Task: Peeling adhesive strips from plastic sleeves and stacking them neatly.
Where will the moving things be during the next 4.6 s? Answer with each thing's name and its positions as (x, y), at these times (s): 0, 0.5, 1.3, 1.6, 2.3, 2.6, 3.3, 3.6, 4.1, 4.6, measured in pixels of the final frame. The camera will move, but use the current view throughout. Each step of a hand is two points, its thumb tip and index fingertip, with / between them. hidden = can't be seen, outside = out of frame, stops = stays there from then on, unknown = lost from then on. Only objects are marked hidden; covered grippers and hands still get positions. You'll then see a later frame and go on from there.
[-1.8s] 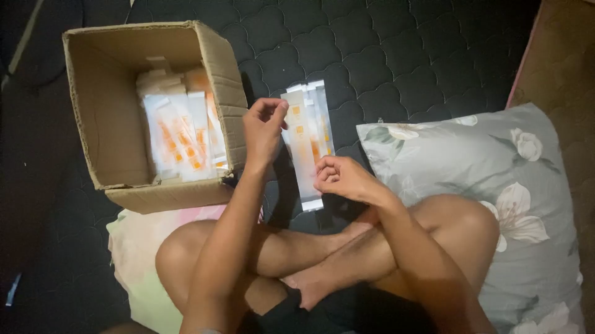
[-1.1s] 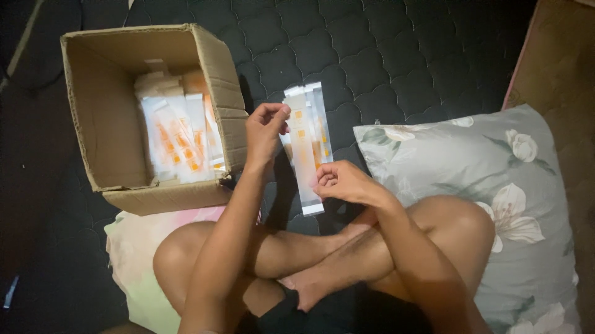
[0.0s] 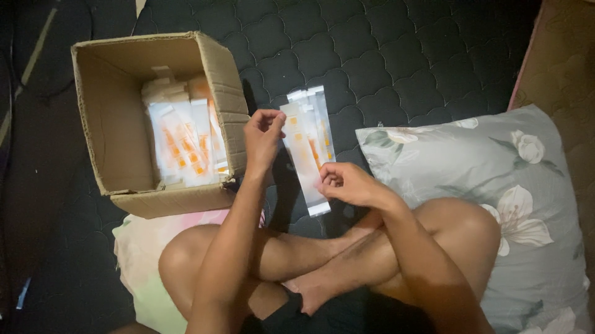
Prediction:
translucent plastic sleeve with orange print: (305, 159) (326, 142) (321, 139) (301, 132) (303, 135) (311, 145) (307, 154) (301, 154) stops
left hand: (283, 115)/(282, 113) (309, 143)/(313, 134) (314, 129)/(315, 128) (290, 113)/(289, 115) (291, 112)/(291, 115) (300, 124)/(300, 126) (308, 141)/(288, 122) (295, 129)/(295, 114) (183, 152)/(177, 140) (198, 165)/(195, 156)
right hand: (322, 191)/(319, 187) (351, 136)/(346, 140) (340, 139)/(324, 135) (324, 164)/(310, 167) (324, 177)/(314, 188) (323, 183)/(325, 194) (328, 185)/(337, 188) (307, 178)/(306, 169) (182, 151)/(181, 147) (207, 153)/(212, 152)

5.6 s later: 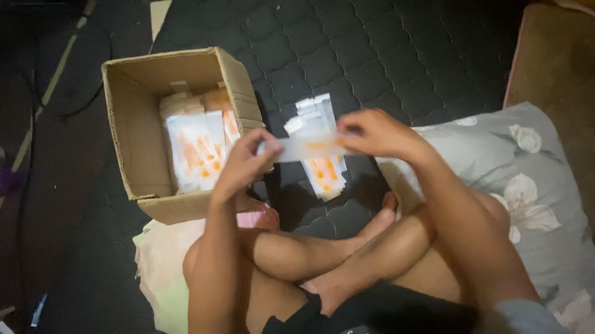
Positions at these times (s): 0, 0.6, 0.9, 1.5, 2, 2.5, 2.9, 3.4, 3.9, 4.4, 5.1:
translucent plastic sleeve with orange print: (310, 148) (325, 160) (319, 150) (317, 125) (315, 121) (323, 121) (323, 121) (344, 125) (330, 160) (320, 163) (312, 164)
left hand: (281, 149)/(278, 144) (324, 163)/(324, 162) (308, 146)/(307, 146) (278, 122)/(278, 122) (270, 121)/(270, 120) (279, 122)/(280, 119) (279, 121)/(281, 120) (302, 139)/(301, 137) (325, 152)/(328, 144) (309, 131)/(309, 134) (298, 123)/(297, 124)
right hand: (340, 141)/(341, 141) (329, 165)/(326, 157) (331, 153)/(330, 144) (366, 120)/(368, 116) (365, 115)/(366, 111) (375, 114)/(374, 112) (374, 114)/(374, 112) (388, 100)/(389, 100) (330, 141)/(331, 134) (325, 159)/(323, 145) (326, 202)/(325, 196)

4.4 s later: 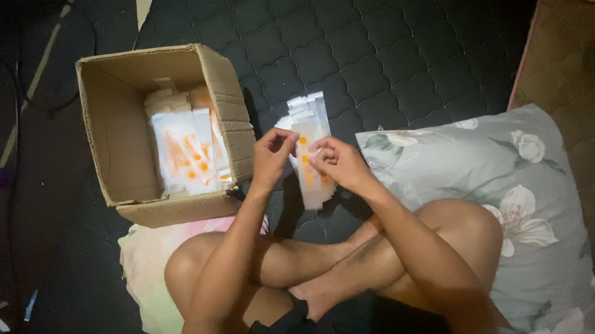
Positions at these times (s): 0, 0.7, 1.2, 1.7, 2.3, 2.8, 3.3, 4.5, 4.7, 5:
translucent plastic sleeve with orange print: (309, 167) (300, 167) (303, 171) (303, 171) (299, 143) (350, 144) (345, 145) (331, 122) stops
left hand: (298, 134)/(297, 136) (286, 124)/(286, 125) (290, 126)/(290, 127) (291, 128)/(290, 128) (257, 120)/(256, 122) (304, 146)/(301, 147) (303, 145)/(304, 144) (275, 126)/(278, 125) stops
right hand: (315, 163)/(313, 147) (314, 207)/(314, 201) (312, 210)/(313, 205) (314, 211)/(315, 207) (333, 168)/(333, 165) (329, 150)/(333, 149) (325, 147)/(327, 147) (367, 118)/(371, 118) stops

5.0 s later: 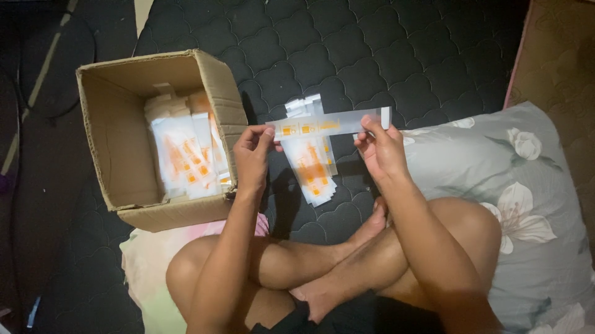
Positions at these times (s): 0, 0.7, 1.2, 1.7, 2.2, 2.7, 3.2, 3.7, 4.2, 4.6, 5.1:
translucent plastic sleeve with orange print: (327, 124) (360, 130) (324, 166) (310, 158) (292, 154) (296, 160) (292, 166) (295, 168) (302, 156) (316, 156) (309, 152)
left hand: (271, 128)/(274, 127) (313, 170)/(316, 165) (312, 151)/(311, 149) (304, 145)/(302, 145) (279, 124)/(277, 127) (283, 128)/(282, 130) (277, 133)/(278, 137) (276, 141)/(279, 142) (284, 127)/(283, 125) (305, 123)/(304, 123) (295, 123)/(295, 122)
right hand: (364, 120)/(367, 120) (381, 107)/(384, 107) (318, 157)/(322, 145) (314, 162)/(316, 148) (302, 200)/(302, 191) (301, 210)/(298, 196) (301, 220)/(294, 206) (307, 223)/(301, 209) (312, 218)/(314, 209) (321, 211)/(316, 203) (316, 204)/(311, 193)

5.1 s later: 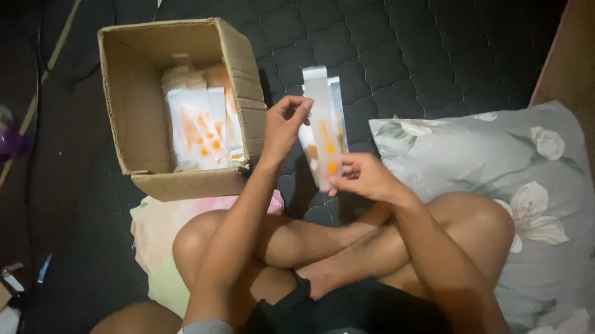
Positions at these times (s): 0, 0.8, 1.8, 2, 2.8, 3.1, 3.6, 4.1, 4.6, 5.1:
translucent plastic sleeve with orange print: (324, 130) (355, 129) (316, 151) (316, 149) (315, 150) (316, 149) (328, 115) (403, 137) (375, 135) (348, 112)
left hand: (311, 100)/(312, 99) (332, 121)/(333, 104) (309, 101)/(309, 102) (304, 100)/(306, 100) (308, 102)/(310, 100) (306, 100)/(308, 99) (279, 94)/(278, 93) (329, 142)/(329, 139) (320, 132)/(321, 130) (281, 112)/(282, 110)
right hand: (326, 183)/(321, 171) (364, 114)/(360, 110) (325, 184)/(325, 148) (325, 187)/(324, 155) (324, 190)/(322, 156) (325, 187)/(322, 153) (371, 131)/(374, 125) (347, 136)/(351, 121) (345, 130)/(347, 130) (384, 108)/(388, 106)

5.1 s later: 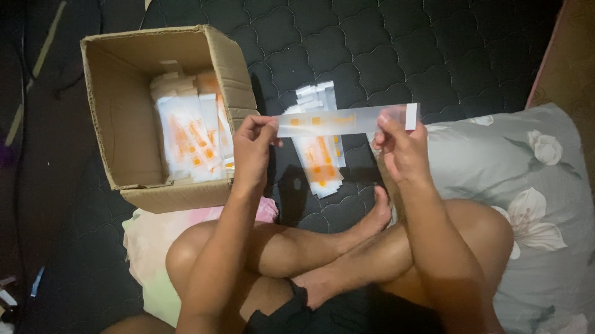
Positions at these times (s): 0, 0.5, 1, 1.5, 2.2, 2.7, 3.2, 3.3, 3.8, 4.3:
translucent plastic sleeve with orange print: (344, 122) (340, 119) (337, 118) (337, 119) (343, 146) (334, 155) (315, 146) stops
left hand: (275, 122)/(276, 120) (273, 118)/(275, 116) (272, 117)/(272, 115) (270, 118)/(272, 115) (310, 165)/(313, 152) (326, 144)/(329, 142) (308, 115)/(306, 115) stops
right hand: (382, 117)/(386, 114) (382, 112)/(384, 109) (375, 115)/(378, 113) (373, 117)/(377, 114) (365, 118)/(367, 115) (335, 148)/(340, 123) (318, 177)/(322, 149) (314, 188)/(316, 158) (314, 192)/(309, 172) (315, 193)/(313, 179)

